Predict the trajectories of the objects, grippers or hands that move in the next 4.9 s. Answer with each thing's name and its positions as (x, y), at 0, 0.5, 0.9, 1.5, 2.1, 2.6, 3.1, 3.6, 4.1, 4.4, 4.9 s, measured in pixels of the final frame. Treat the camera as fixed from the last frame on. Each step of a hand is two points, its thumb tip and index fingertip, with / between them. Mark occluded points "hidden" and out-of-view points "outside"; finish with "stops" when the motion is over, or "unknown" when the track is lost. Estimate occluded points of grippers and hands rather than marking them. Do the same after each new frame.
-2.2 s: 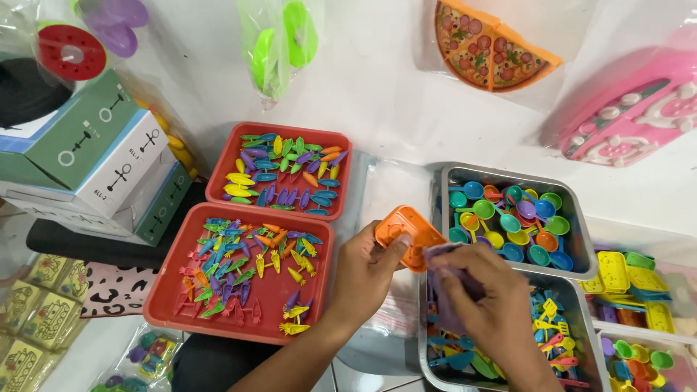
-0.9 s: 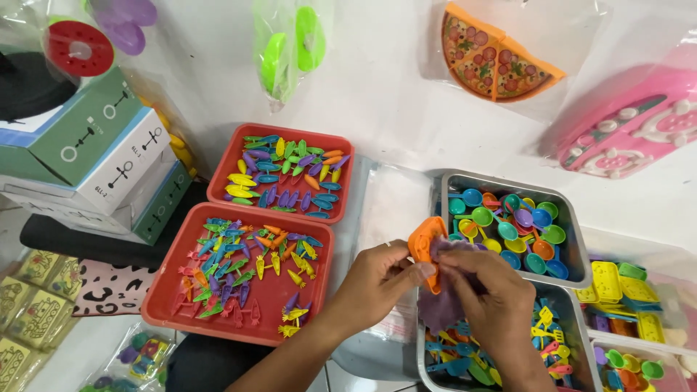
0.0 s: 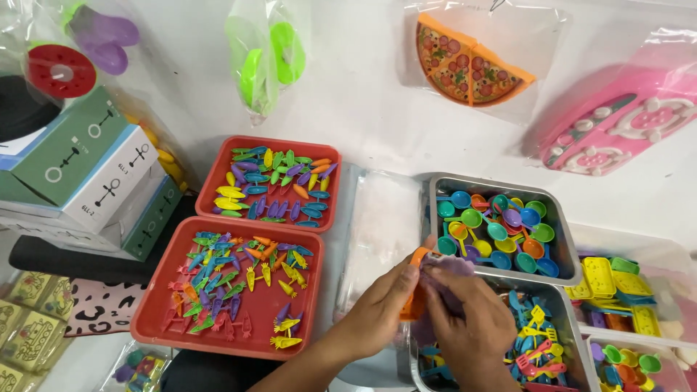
orange toy stove: (415, 283) (406, 279) (409, 273) (403, 277) (408, 273) (410, 269) (400, 266) (400, 267) (387, 250) (394, 259) (389, 246)
purple and grey cloth: (444, 285) (432, 294) (430, 291) (423, 293) (418, 311) (411, 313) (417, 299) (422, 303) (433, 285) (433, 272) (398, 271)
left hand: (409, 267)/(436, 241) (401, 262)/(427, 243) (403, 262)/(423, 244) (396, 259)/(423, 249) (397, 264)/(424, 262) (394, 262)/(421, 272) (383, 249)/(418, 241) (392, 258)/(411, 239) (398, 261)/(399, 244) (408, 268)/(406, 252) (370, 249)/(400, 217)
right hand: (428, 281)/(439, 275) (432, 278)/(450, 273) (423, 281)/(433, 274) (433, 271)/(434, 266) (422, 288)/(423, 281) (405, 300)/(404, 298) (425, 283)/(430, 277) (433, 284)/(433, 272) (471, 263)/(470, 249) (455, 273)/(460, 262) (395, 297)/(400, 245)

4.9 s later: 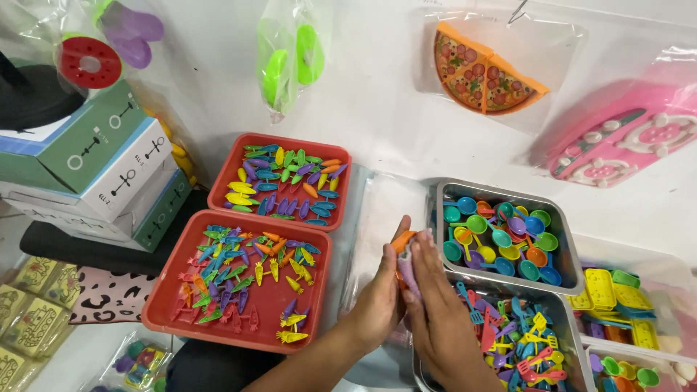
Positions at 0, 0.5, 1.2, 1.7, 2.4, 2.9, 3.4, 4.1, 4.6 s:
orange toy stove: (402, 244) (409, 249) (385, 243) (403, 263) (372, 262) stops
purple and grey cloth: (409, 269) (404, 281) (392, 282) (451, 284) (477, 269) (467, 274) (459, 277) (443, 282) (427, 299)
left hand: (384, 246)/(412, 217) (401, 255)/(424, 233) (365, 236)/(409, 219) (400, 240)/(414, 222) outside unknown
right hand: (406, 294)/(413, 244) (409, 301)/(417, 250) (390, 316)/(386, 272) (454, 279)/(441, 244) (501, 252)/(485, 247) (497, 247)/(482, 245) (497, 266)/(484, 248) (473, 268)/(466, 265) (454, 268)/(458, 265)

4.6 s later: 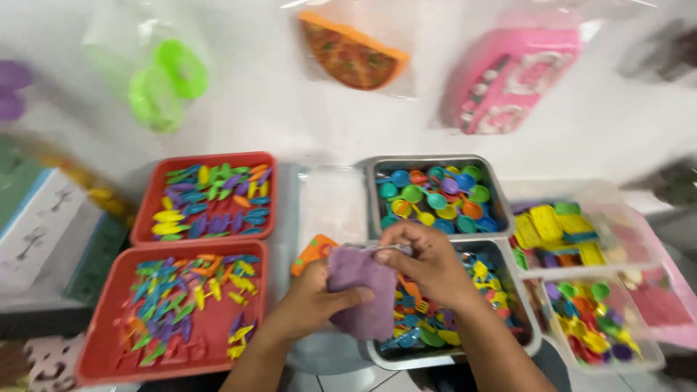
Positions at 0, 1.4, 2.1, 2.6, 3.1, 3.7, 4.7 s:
purple and grey cloth: (363, 289) (337, 219) (355, 243) (349, 247) (362, 250) (351, 261) (328, 253)
small yellow toy pot: hidden (567, 269) (371, 230) (368, 252) (384, 248) (370, 266) (392, 249)
left hand: (366, 300)/(368, 271) (311, 227)/(314, 223) (344, 251)/(345, 282) (348, 260)/(357, 276) (344, 266)/(357, 264) (356, 273)/(354, 273) (324, 277)/(318, 266)
right hand: (382, 253)/(385, 249) (572, 281)/(581, 258) (372, 245)/(380, 215) (368, 272)/(375, 237) (377, 273)/(394, 233) (367, 294)/(370, 257) (405, 261)/(395, 248)

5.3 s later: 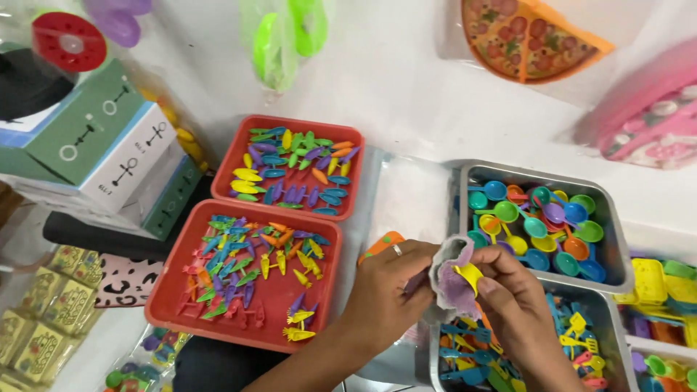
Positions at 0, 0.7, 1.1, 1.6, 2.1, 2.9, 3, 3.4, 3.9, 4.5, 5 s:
purple and grey cloth: (452, 281) (447, 287) (448, 283) (448, 280) (448, 274) (445, 293) (444, 277) (434, 272) (441, 275) (448, 290) (437, 277)
small yellow toy pot: (469, 275) (459, 276) (459, 289) (461, 275) (467, 276) (455, 262) (454, 263) (451, 267) (454, 267) (458, 289) (456, 286)
left hand: (433, 286)/(447, 260) (447, 289)/(436, 272) (434, 284)/(444, 262) (445, 281)/(441, 265) (435, 271)/(443, 257) (440, 283)/(423, 282) (435, 278)/(443, 261) (432, 273)/(441, 246) (436, 279)/(448, 245) (442, 279)/(450, 255) (428, 297)/(433, 290)
right hand: (482, 284)/(462, 257) (469, 287)/(454, 287) (458, 277)/(462, 276) (456, 285)/(446, 261) (480, 270)/(461, 277) (470, 276)/(460, 281) (453, 286)/(453, 273) (450, 294)/(453, 262) (460, 274)/(449, 265) (457, 278)/(447, 259) (456, 287)/(446, 282)

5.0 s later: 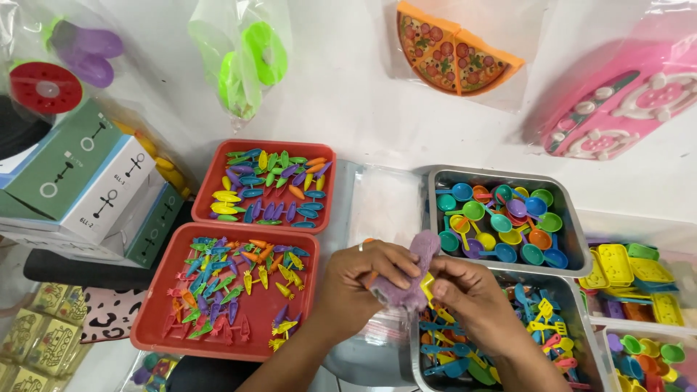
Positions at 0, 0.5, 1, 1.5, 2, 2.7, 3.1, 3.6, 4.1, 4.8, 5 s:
purple and grey cloth: (406, 279) (378, 259) (414, 303) (420, 292) (397, 275) (334, 208) (331, 213) (347, 216) (363, 219) (369, 229) (370, 229)
small yellow toy pot: (427, 286) (439, 273) (425, 255) (438, 253) (425, 265) (473, 237) (398, 232) (391, 236) stops
left hand: (400, 298)/(402, 291) (357, 227)/(381, 211) (410, 276)/(417, 268) (409, 274)/(419, 261) (369, 237)/(401, 237) (327, 208)/(337, 201) (340, 205)/(328, 196) (340, 205)/(339, 199) (354, 215)/(356, 209) (370, 224)/(373, 221) (371, 227)/(373, 220)
right hand: (428, 287)/(420, 284) (432, 298)/(437, 256) (429, 291)/(434, 245) (436, 286)/(442, 243) (425, 284)/(438, 239) (464, 251)/(478, 207) (397, 245)/(404, 238) (461, 309)/(467, 300) (500, 299)/(502, 292) (484, 318)/(498, 306) (493, 315)/(500, 305)

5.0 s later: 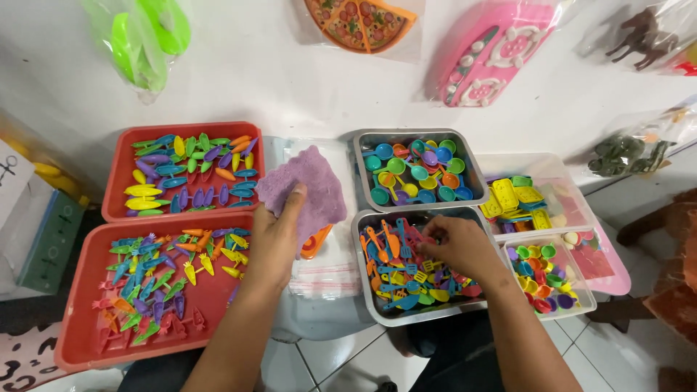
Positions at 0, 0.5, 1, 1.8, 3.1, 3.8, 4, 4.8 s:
purple and grey cloth: (303, 192) (313, 191) (334, 203) (337, 220) (376, 243) stops
red toy utensil set: (417, 240) (427, 239) (452, 215) (375, 246) (390, 214) (389, 219) (382, 219) (404, 223)
left hand: (303, 188)/(304, 185) (311, 192)/(313, 212) (325, 202)/(327, 230) (359, 229)/(340, 223) (365, 236)/(362, 232) (368, 241)/(375, 222) (373, 235)/(371, 226) (373, 241)/(378, 215)
right hand: (422, 250)/(427, 241) (449, 239)/(452, 236) (460, 218)/(469, 217) (362, 232)/(355, 208) (393, 217)/(395, 209) (381, 233)/(375, 220) (386, 226)/(376, 214) (384, 225)/(381, 218)

